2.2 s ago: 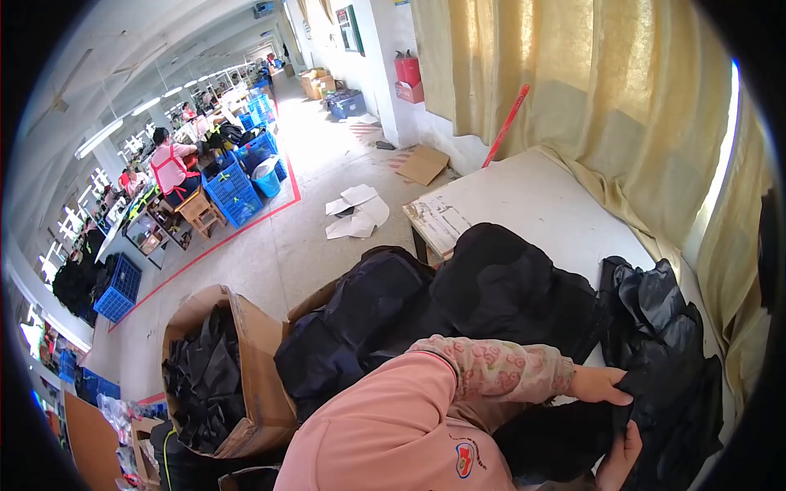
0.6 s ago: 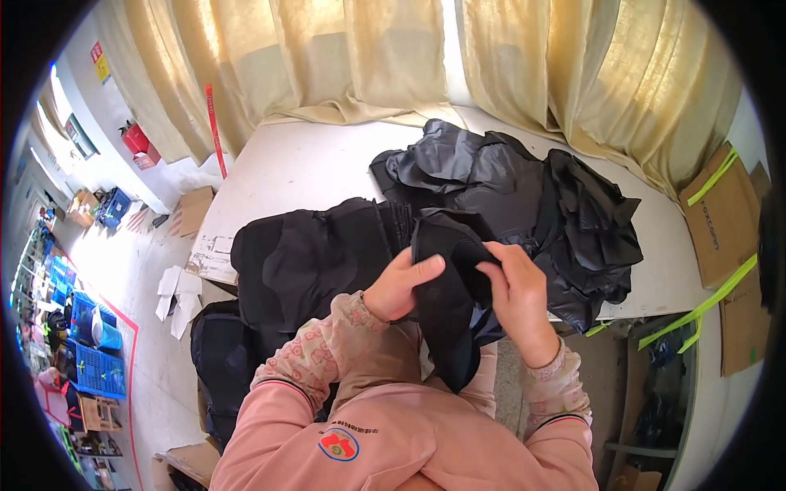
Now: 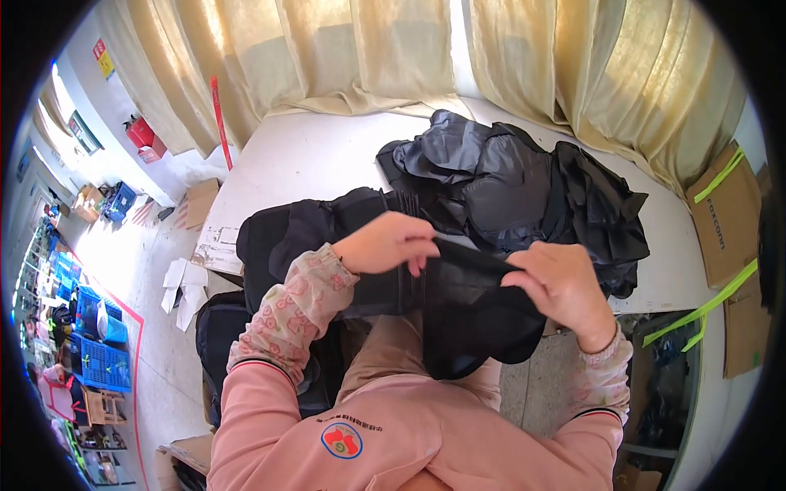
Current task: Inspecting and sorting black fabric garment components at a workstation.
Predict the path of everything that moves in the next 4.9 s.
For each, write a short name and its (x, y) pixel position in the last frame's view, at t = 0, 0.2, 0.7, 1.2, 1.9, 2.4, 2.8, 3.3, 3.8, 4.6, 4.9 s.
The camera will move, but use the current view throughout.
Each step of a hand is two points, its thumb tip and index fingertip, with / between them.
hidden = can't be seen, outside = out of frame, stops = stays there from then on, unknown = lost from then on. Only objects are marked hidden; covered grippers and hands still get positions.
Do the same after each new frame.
black fabric panel with mesh: (479, 307) (505, 288) (525, 204) (527, 208) (481, 232) (509, 243) (507, 249) (505, 243) (489, 201) (353, 131) (314, 223)
left hand: (433, 254)/(436, 256) (410, 236)/(412, 242) (448, 291)/(457, 271) (484, 273)/(496, 264) (346, 228)/(363, 222) (460, 181)/(464, 165) (481, 203)/(489, 186) (488, 162)/(482, 144) (422, 84)/(419, 67) (297, 231)/(312, 223) (230, 231)/(217, 210)
right hand: (511, 284)/(521, 265) (545, 250)/(558, 236) (619, 143)/(604, 140) (631, 159)/(616, 160) (601, 214)/(597, 209) (543, 207)/(547, 190) (549, 222)/(552, 203) (554, 221)/(560, 193) (588, 214)/(587, 189) outside/(392, 4) (395, 244)/(393, 226)

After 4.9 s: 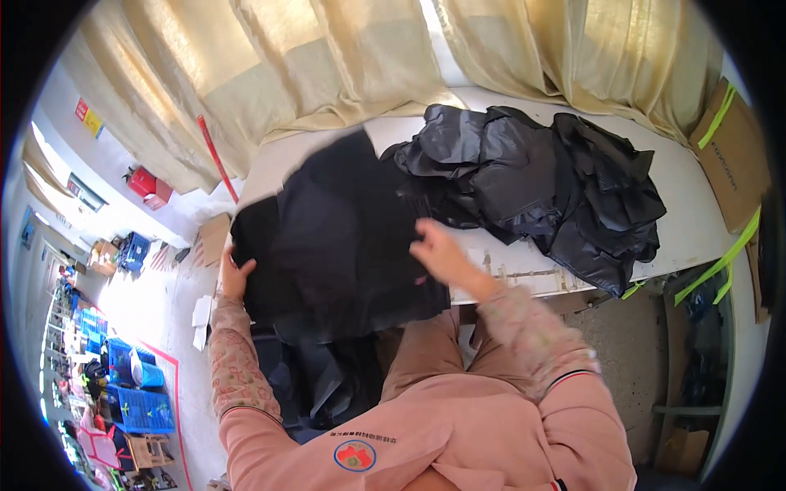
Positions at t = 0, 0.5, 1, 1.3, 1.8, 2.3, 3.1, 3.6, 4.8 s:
black fabric panel with mesh: (334, 243) (344, 266) stops
black fabric panel with mesh: hidden (616, 197) (616, 197) (617, 190) (605, 190) (556, 195) (551, 195) (482, 239) (465, 243)
left hand: (255, 264)/(239, 246) (313, 260)/(298, 242) (415, 308)/(411, 290) (424, 301)/(421, 286) (474, 212)/(458, 185) (500, 261)/(499, 240) (474, 237)/(463, 211) (530, 302)/(539, 296) (550, 296)/(542, 273)
right hand: (415, 251)/(410, 234) (535, 219)/(545, 204) (586, 211)/(618, 179) (595, 212)/(598, 194) (625, 209)/(630, 184) (555, 257)/(555, 223) (481, 278)/(479, 264) (517, 220)/(534, 201) (524, 262)/(519, 237)

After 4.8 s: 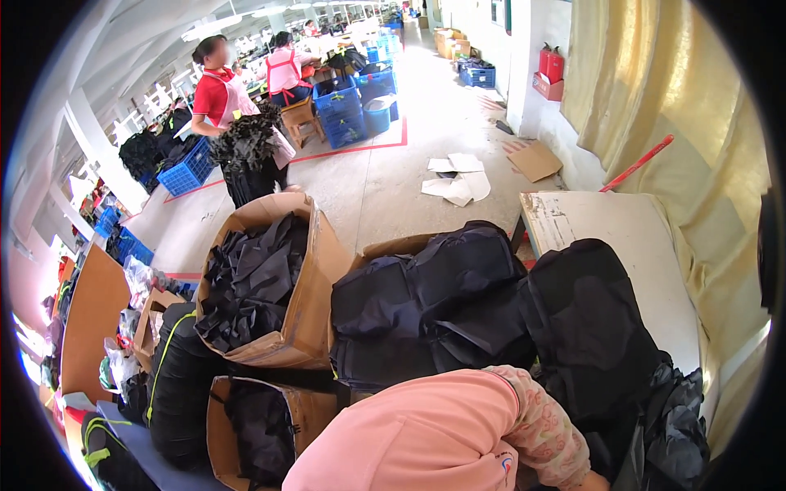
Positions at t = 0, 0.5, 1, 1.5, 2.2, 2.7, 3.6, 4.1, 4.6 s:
black fabric panel with mesh: (645, 448) (630, 490) outside (616, 474) outside (607, 477) (631, 477) (617, 486) (637, 468)
left hand: outside (624, 477)/(683, 426) (599, 490)/(639, 480) (660, 450)/(669, 451) outside (633, 443)/(640, 451) (663, 432)/(660, 439) (637, 443)/(647, 441) (680, 407)/(666, 401)

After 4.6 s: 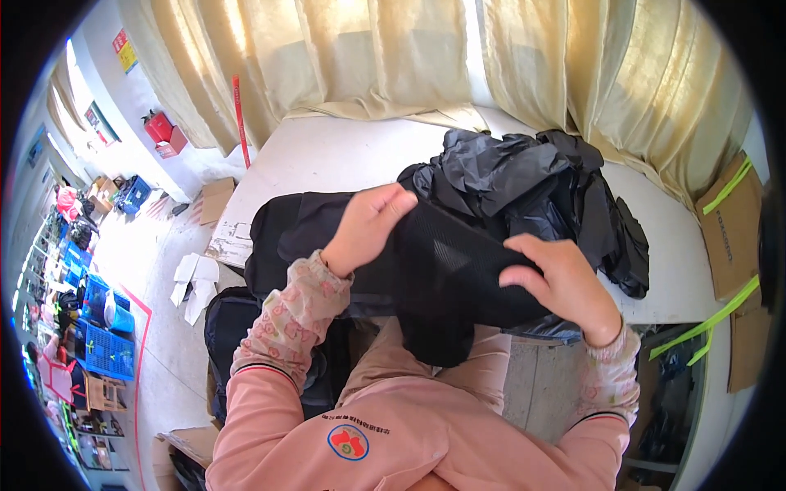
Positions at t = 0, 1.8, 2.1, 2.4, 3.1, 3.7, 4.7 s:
black fabric panel with mesh: (452, 276) (507, 204) (499, 220) (478, 204) (454, 195) (343, 231) (331, 249)
left hand: (413, 198)/(400, 215) (370, 201)/(347, 145) (486, 171)/(489, 133) (489, 158)/(475, 133) (467, 142)/(448, 120) (359, 270)/(387, 272) (287, 226)/(279, 214)
right hand: (507, 274)/(521, 254) (573, 171)/(569, 155) (515, 185)/(517, 159) (596, 203)/(604, 198) (560, 212)/(573, 165) (296, 99)/(309, 102) (516, 182)/(524, 192)

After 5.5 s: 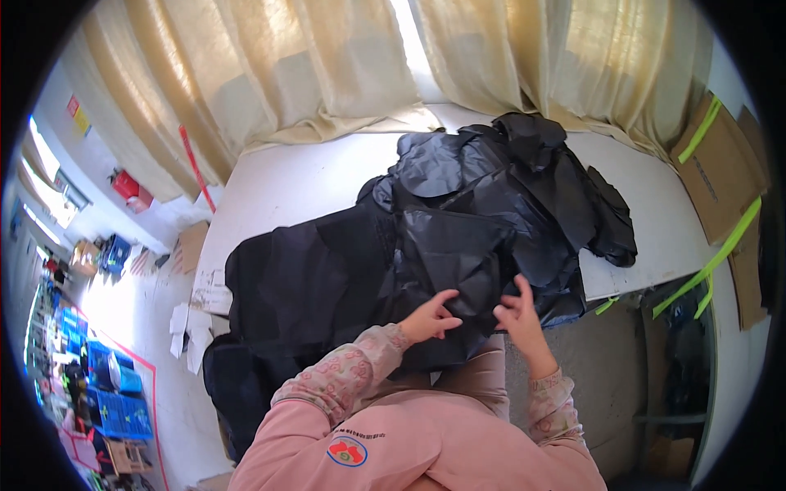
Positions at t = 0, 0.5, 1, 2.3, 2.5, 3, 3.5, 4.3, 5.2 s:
black fabric panel with mesh: (452, 280) (411, 301) (405, 309) (409, 346) (454, 368) (404, 323) (404, 314) (433, 239) (412, 299)
left hand: (459, 325)/(457, 294) (412, 309)/(405, 297) (394, 287)/(381, 267) (438, 271)/(448, 241) (463, 317)/(477, 306) (397, 293)/(418, 269) (363, 250)/(377, 237) (410, 351)/(424, 326) (290, 287)/(327, 262)
right hand: (489, 317)/(497, 292) (423, 290)/(439, 261) (457, 249)/(454, 244) (500, 283)/(486, 263) (567, 229)/(559, 216) (508, 217)/(510, 204) (466, 263)/(462, 251) (539, 145)/(525, 151) (523, 219)/(528, 219)

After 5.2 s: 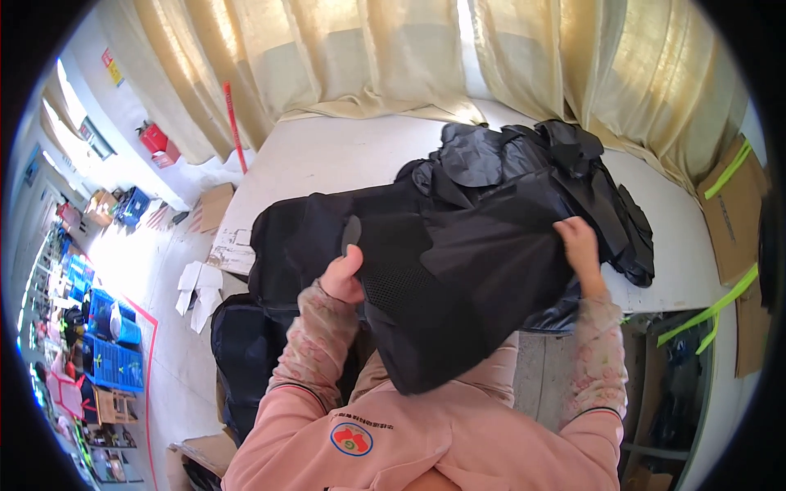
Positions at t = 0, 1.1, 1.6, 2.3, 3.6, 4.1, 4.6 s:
black fabric panel with mesh: (461, 276) (494, 250) (537, 216) (534, 226) (353, 252) stops
black fabric panel with mesh: (562, 213) (562, 213) (562, 213) (562, 213) (562, 213) (561, 241) (523, 271)
left hand: (336, 247)/(377, 229) (534, 197)/(528, 168) (482, 160)/(471, 135) (377, 140)/(371, 134) (241, 269)/(233, 264) (436, 261)/(450, 260) (479, 338)/(491, 308)
right hand: (561, 224)/(565, 224) (636, 239)/(638, 224) (654, 230)/(640, 229) (546, 162)/(534, 153) (483, 235)/(499, 212) (489, 305)/(488, 295) (498, 292)/(509, 272)

